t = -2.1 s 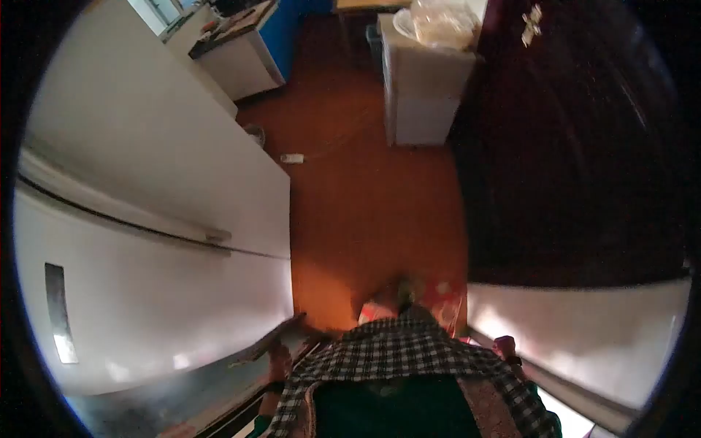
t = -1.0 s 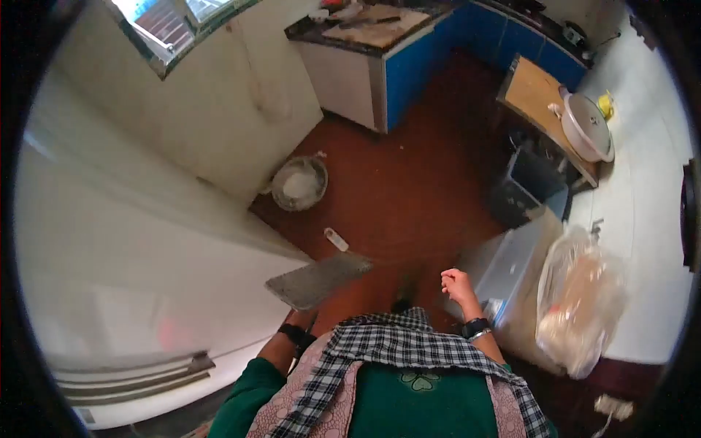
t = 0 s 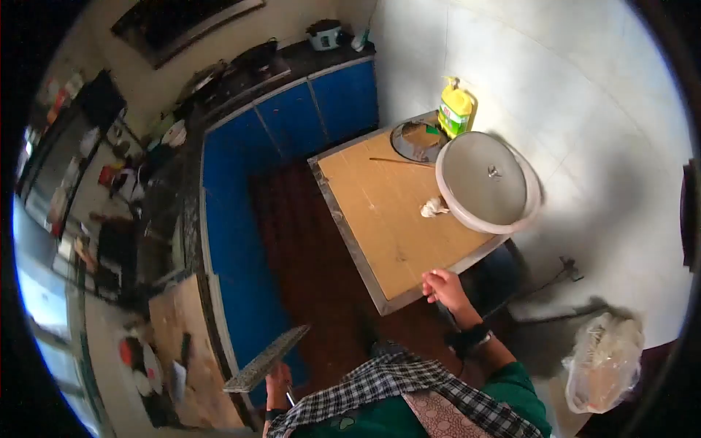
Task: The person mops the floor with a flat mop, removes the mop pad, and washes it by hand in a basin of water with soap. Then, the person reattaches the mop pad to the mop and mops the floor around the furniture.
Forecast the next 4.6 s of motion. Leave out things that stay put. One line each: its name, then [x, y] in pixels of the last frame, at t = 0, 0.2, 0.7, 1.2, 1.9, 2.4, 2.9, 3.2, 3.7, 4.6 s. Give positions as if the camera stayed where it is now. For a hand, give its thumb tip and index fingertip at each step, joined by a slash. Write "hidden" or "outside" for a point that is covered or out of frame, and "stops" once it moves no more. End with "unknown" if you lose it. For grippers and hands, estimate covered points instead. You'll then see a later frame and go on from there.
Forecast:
flat mop with gray pad: [266, 359] [245, 302] [249, 201] [241, 177] [253, 161] [265, 148] [263, 148] [266, 145] [264, 143] [269, 137]
yellow dish soap pump bottle: [456, 111] [456, 111] [456, 111] [463, 104] [463, 105] [462, 101] [458, 96] [458, 108] [459, 109] [475, 109]
left hand: [272, 355]/[280, 354] [254, 301]/[258, 307] [258, 198]/[260, 205] [248, 174]/[250, 180] [260, 160]/[262, 165] [272, 146]/[274, 151] [271, 146]/[272, 152] [271, 144]/[270, 151] [268, 142]/[269, 150] [273, 135]/[275, 143]
right hand: [426, 272]/[424, 276] [389, 215]/[385, 218] [444, 100]/[443, 100] [447, 68]/[449, 73] [449, 81]/[449, 83] [451, 77]/[449, 81] [448, 76]/[447, 81] [435, 86]/[436, 92] [472, 87]/[470, 89] [469, 97]/[469, 102]

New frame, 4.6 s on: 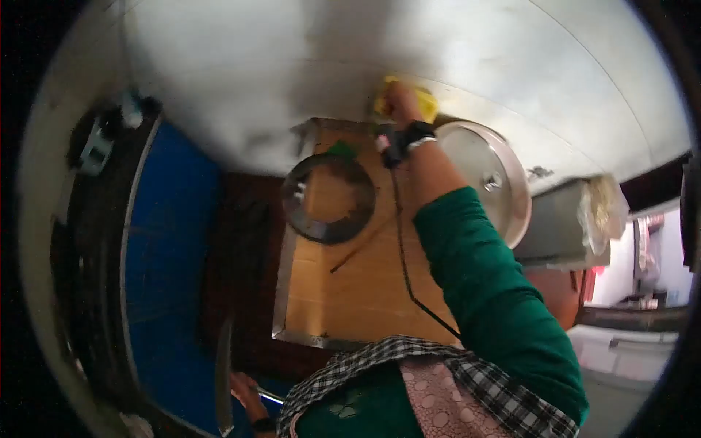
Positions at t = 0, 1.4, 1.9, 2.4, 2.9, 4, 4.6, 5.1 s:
flat mop with gray pad: [225, 376] hidden [621, 317] [623, 297] [631, 281] [628, 250] [622, 242] [605, 251]
yellow dish soap pump bottle: [409, 105] [470, 135] [470, 135] hidden hidden hidden hidden hidden

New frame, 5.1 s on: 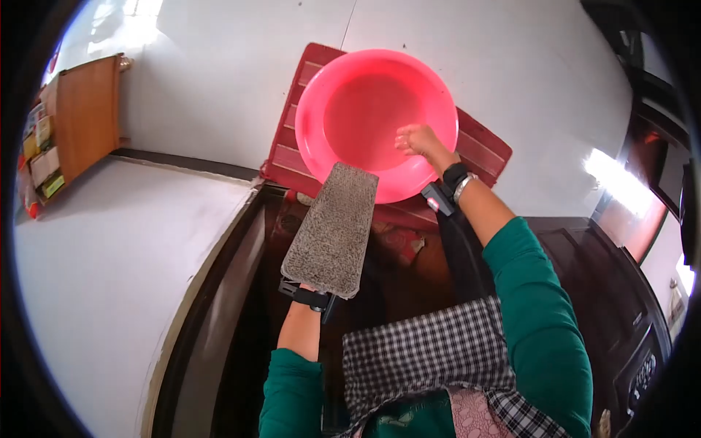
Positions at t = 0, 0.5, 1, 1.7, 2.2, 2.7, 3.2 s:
flat mop with gray pad: [332, 230] [331, 212] [346, 201] [358, 189] [355, 182] stops
left hand: [324, 237]/[331, 233] [323, 220]/[328, 217] [333, 203]/[340, 198] [359, 186]/[353, 176] [360, 185]/[353, 174] stops
right hand: [402, 131]/[397, 128] [391, 114]/[392, 108] [377, 122]/[370, 130] [389, 109]/[391, 111] [352, 153]/[351, 137] [372, 117]/[374, 107] [361, 154]/[356, 140]

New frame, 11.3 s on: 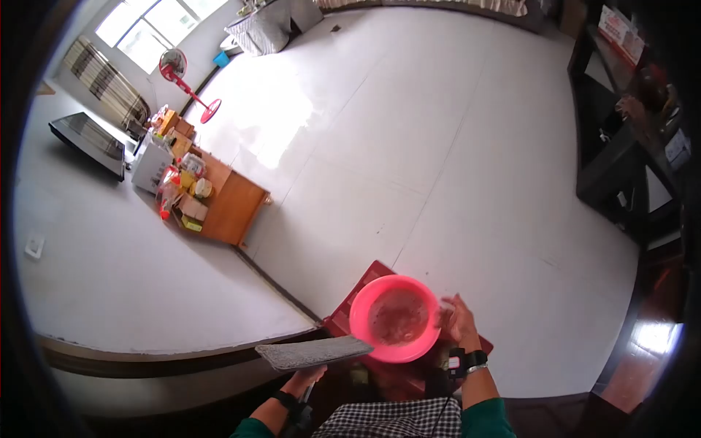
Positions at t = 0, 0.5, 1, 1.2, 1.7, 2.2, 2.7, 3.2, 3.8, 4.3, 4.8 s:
flat mop with gray pad: [313, 351] [333, 336] [320, 121] [379, 4] outside outside outside outside outside outside outside
left hand: [326, 359]/[323, 365] [353, 333]/[350, 346] [352, 106]/[348, 137] outside/[409, 18] outside outside outside outside/[358, 1] outside outside outside
right hand: [437, 315]/[432, 309] [543, 341]/[544, 340] [527, 307]/[526, 293] [486, 206]/[481, 167] [515, 58]/[520, 54] [498, 13]/[501, 16] outside outside outside outside outside

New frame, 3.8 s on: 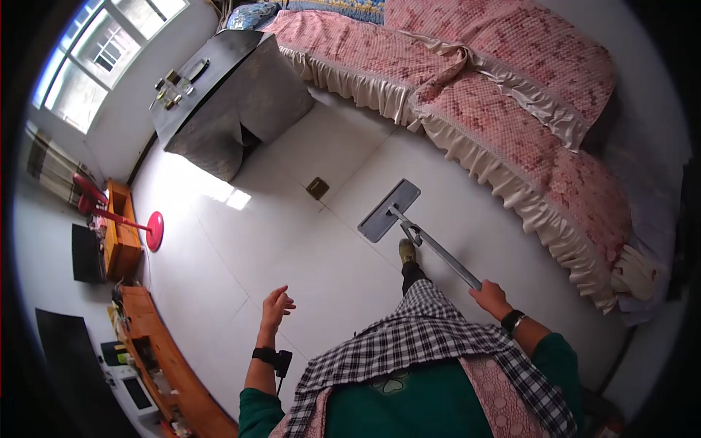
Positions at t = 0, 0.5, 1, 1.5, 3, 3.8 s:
flat mop with gray pad: [390, 210] [355, 111] [328, 53] [289, 45] [259, 48] [263, 51]
left hand: [283, 293]/[285, 288] [291, 254]/[290, 256] [271, 102]/[273, 109] [308, 113]/[309, 119] [283, 56]/[287, 61] [285, 54]/[289, 60]
right hand: [472, 290]/[483, 290] [413, 122]/[417, 123] [352, 50]/[352, 50] [311, 41]/[310, 41] [280, 49]/[278, 48] [282, 57]/[283, 53]

